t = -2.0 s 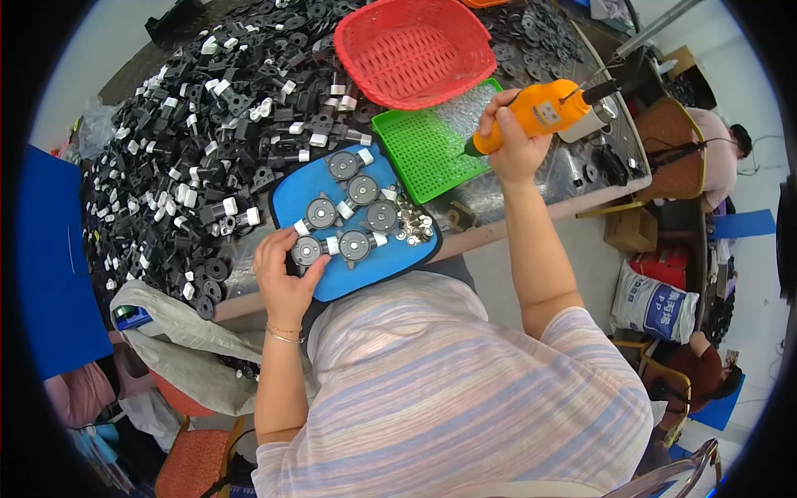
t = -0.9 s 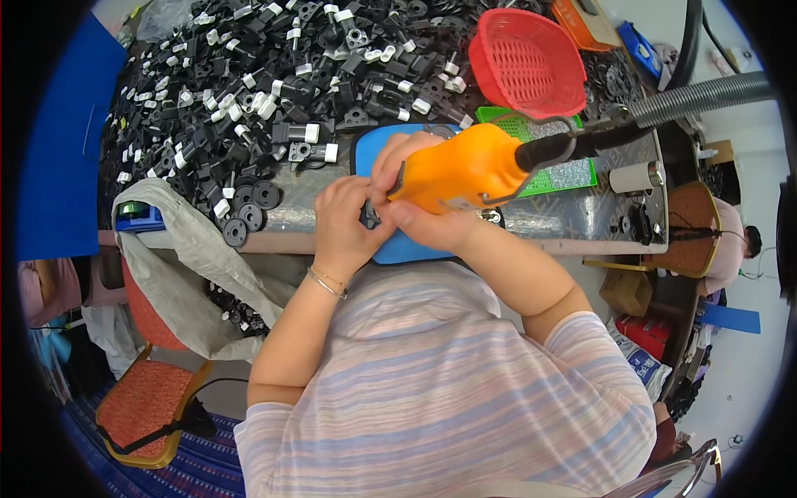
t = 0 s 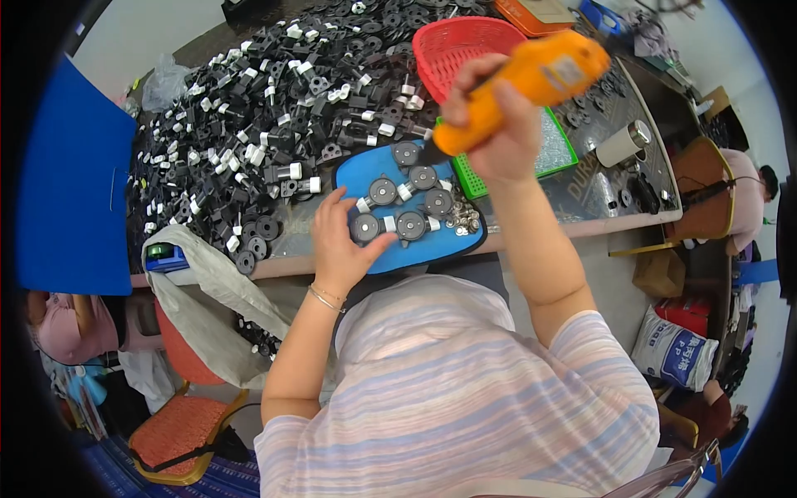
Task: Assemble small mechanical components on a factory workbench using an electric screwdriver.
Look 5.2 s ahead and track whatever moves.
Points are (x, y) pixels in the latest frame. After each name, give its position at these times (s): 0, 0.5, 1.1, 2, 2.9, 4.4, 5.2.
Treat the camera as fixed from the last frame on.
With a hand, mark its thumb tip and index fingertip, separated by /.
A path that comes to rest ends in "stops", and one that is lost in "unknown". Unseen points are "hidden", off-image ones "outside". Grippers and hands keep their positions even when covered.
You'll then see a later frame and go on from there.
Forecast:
orange electric screwdriver: (523, 85) (601, 185) (597, 173) (586, 186) (585, 176) (580, 137) (612, 134)
bunch of assembled grey wheel parts: (385, 217) (385, 215) (221, 328) hidden hidden hidden hidden
bunch of assembled grey wheel parts: (422, 178) (422, 178) (422, 178) (425, 186) (209, 331) hidden hidden
left hand: (391, 239)/(356, 200) (399, 237)/(399, 202) (231, 323)/(204, 317) (427, 225)/(431, 185) (221, 324)/(204, 331) (252, 167)/(246, 142) (261, 188)/(240, 151)
right hand: (500, 88)/(481, 67) (566, 181)/(582, 162) (567, 173)/(572, 154) (557, 184)/(564, 164) (558, 178)/(563, 159) (556, 133)/(567, 120) (591, 125)/(598, 113)

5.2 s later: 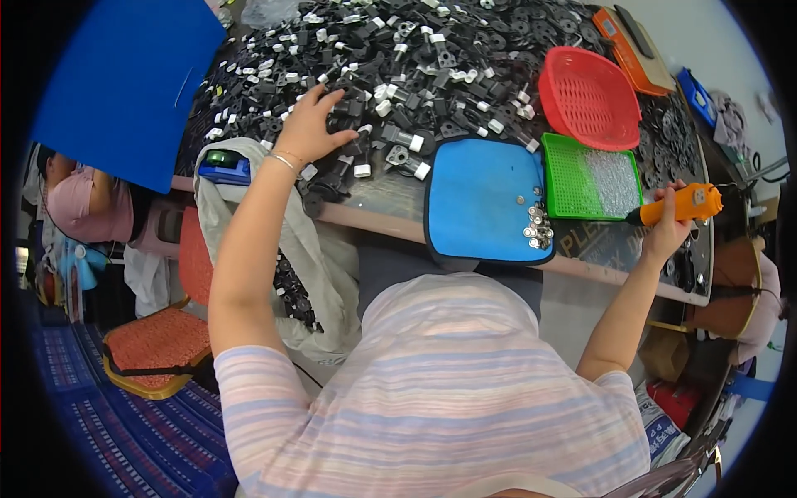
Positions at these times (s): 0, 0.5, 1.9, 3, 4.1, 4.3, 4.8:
black triangular bracket with white tip: hidden hidden hidden (478, 198) (478, 218) stops
left hand: (351, 134)/(340, 91) (342, 122)/(333, 93) (398, 171)/(366, 119) (387, 170)/(377, 133) stops
right hand: (667, 190)/(676, 181) (673, 193)/(679, 190) (418, 166)/(398, 118) (486, 213)/(473, 178) (497, 179)/(498, 160) (499, 168)/(497, 156) (493, 230)/(496, 209)

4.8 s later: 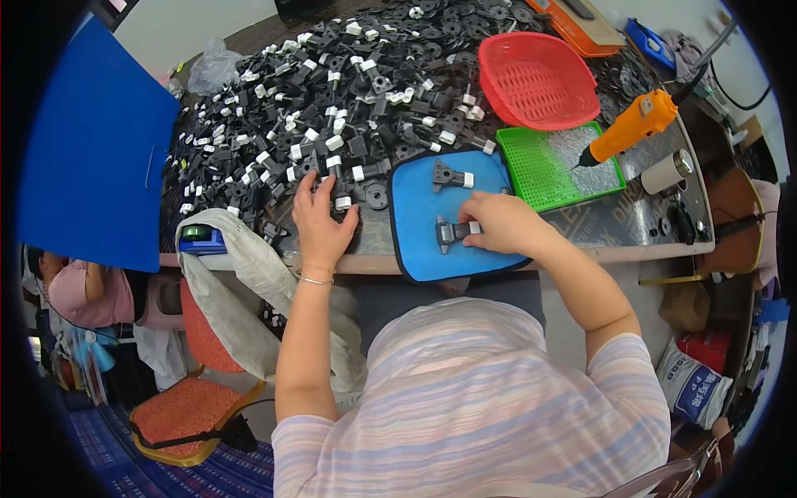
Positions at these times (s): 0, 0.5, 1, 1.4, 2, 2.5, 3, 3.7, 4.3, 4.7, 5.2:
blue work mat: (457, 214) (457, 214) (457, 214) (457, 214) (457, 214) (457, 214) (457, 214) (457, 214) (458, 217) (447, 198) (444, 188)
black triangular bracket with white tip: (453, 233) (443, 227) (446, 230) (446, 230) (446, 230) (446, 230) (446, 230) (440, 237) (428, 210) stops
black triangular bracket with white tip: hidden hidden (334, 170) (408, 201) stops
black triangular bracket with white tip: hidden hidden hidden hidden (359, 172) (473, 188) (461, 196) (460, 180) stops
left hand: (352, 208)/(332, 176) (341, 197)/(312, 180) (309, 191)/(302, 181) (314, 188)/(303, 178) (313, 191)/(300, 182) (315, 190)/(302, 184) (316, 194)/(304, 187) (317, 194)/(305, 188) (381, 185)/(403, 177) (373, 161)/(392, 152) (413, 252)/(408, 232)
right hand: (469, 243)/(467, 221) (462, 228)/(452, 221) (353, 171)/(337, 163) (422, 198)/(424, 190) (372, 174)/(364, 168) (479, 199)/(478, 178) (474, 203)/(470, 192) (461, 242)/(449, 228) (492, 171)/(489, 171) (487, 152)/(479, 146) (503, 232)/(499, 225)

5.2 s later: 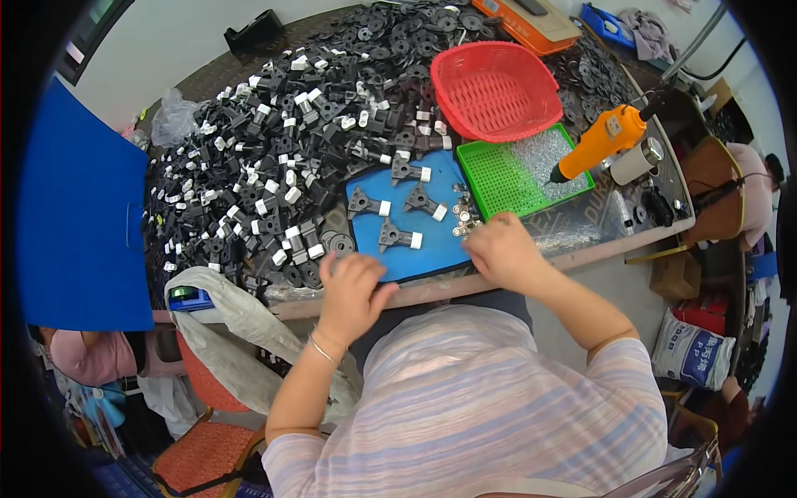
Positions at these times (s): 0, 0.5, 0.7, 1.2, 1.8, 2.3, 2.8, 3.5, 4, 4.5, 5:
black triangular bracket with white tip: hidden hidden hidden hidden (319, 198) (372, 191) (380, 194) stops
black triangular bracket with white tip: hidden hidden hidden (312, 238) (312, 238) (312, 238) (312, 238) (314, 237) (327, 214) (377, 267) (378, 269)
left hand: (389, 285)/(381, 267) (399, 313)/(384, 292) (403, 310)/(387, 288) (387, 306)/(367, 283) (325, 258)/(308, 250) (321, 258)/(308, 252) (321, 260)/(309, 253) (307, 263)/(299, 252) (308, 264)/(300, 256) (309, 263)/(301, 256) (302, 262)/(296, 256)
right hand: (475, 251)/(470, 245) (482, 275)/(480, 271) (476, 272)/(476, 267) (380, 208)/(369, 194) (340, 191)/(323, 189) (377, 178)/(364, 178) (382, 184)/(366, 181) (326, 252)/(317, 217) (326, 211)/(321, 200) (393, 261)/(397, 253) (455, 230)/(452, 226)

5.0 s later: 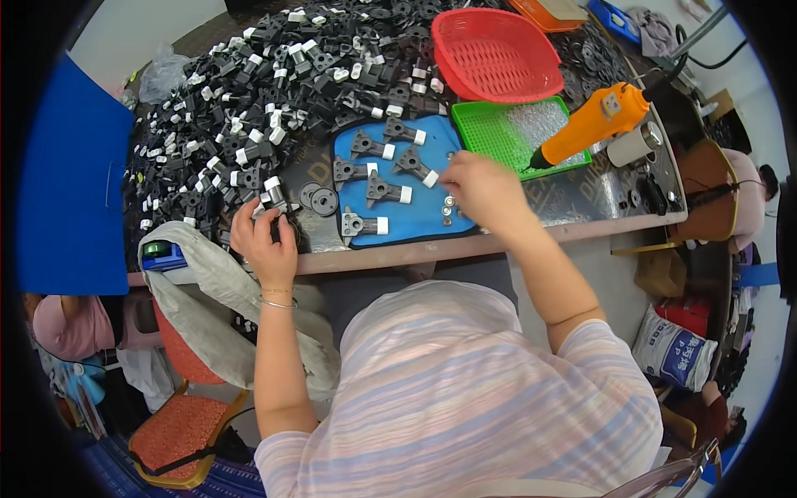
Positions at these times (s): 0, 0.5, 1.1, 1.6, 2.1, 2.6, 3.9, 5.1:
small silver bearing: hidden hidden hidden (426, 203) (403, 196) (380, 189) stops
small silver bearing: hidden hidden hidden hidden hidden hidden (428, 203) (356, 223)
right hand: (446, 192)/(443, 187) (457, 207)/(455, 202) (435, 211)/(433, 202) (433, 213)/(434, 199) (411, 207)/(413, 192) (393, 196)/(392, 190) (433, 208)/(434, 199) (378, 232)/(365, 224)

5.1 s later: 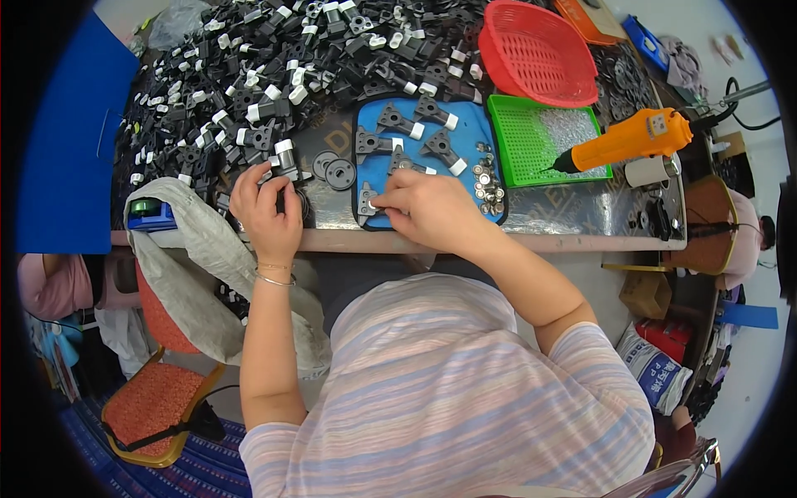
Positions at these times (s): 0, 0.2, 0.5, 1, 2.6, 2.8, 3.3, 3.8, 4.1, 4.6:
small silver bearing: hidden hidden (448, 192) (449, 189) (372, 140) stops
right hand: (393, 214)/(379, 203) (426, 196)/(415, 185) (452, 201)/(450, 188) (450, 195)/(455, 183) (383, 141)/(381, 130) (388, 142)/(384, 132) (422, 129)/(404, 123) (419, 129)/(401, 122) (396, 150)/(374, 142) (399, 151)/(376, 143)

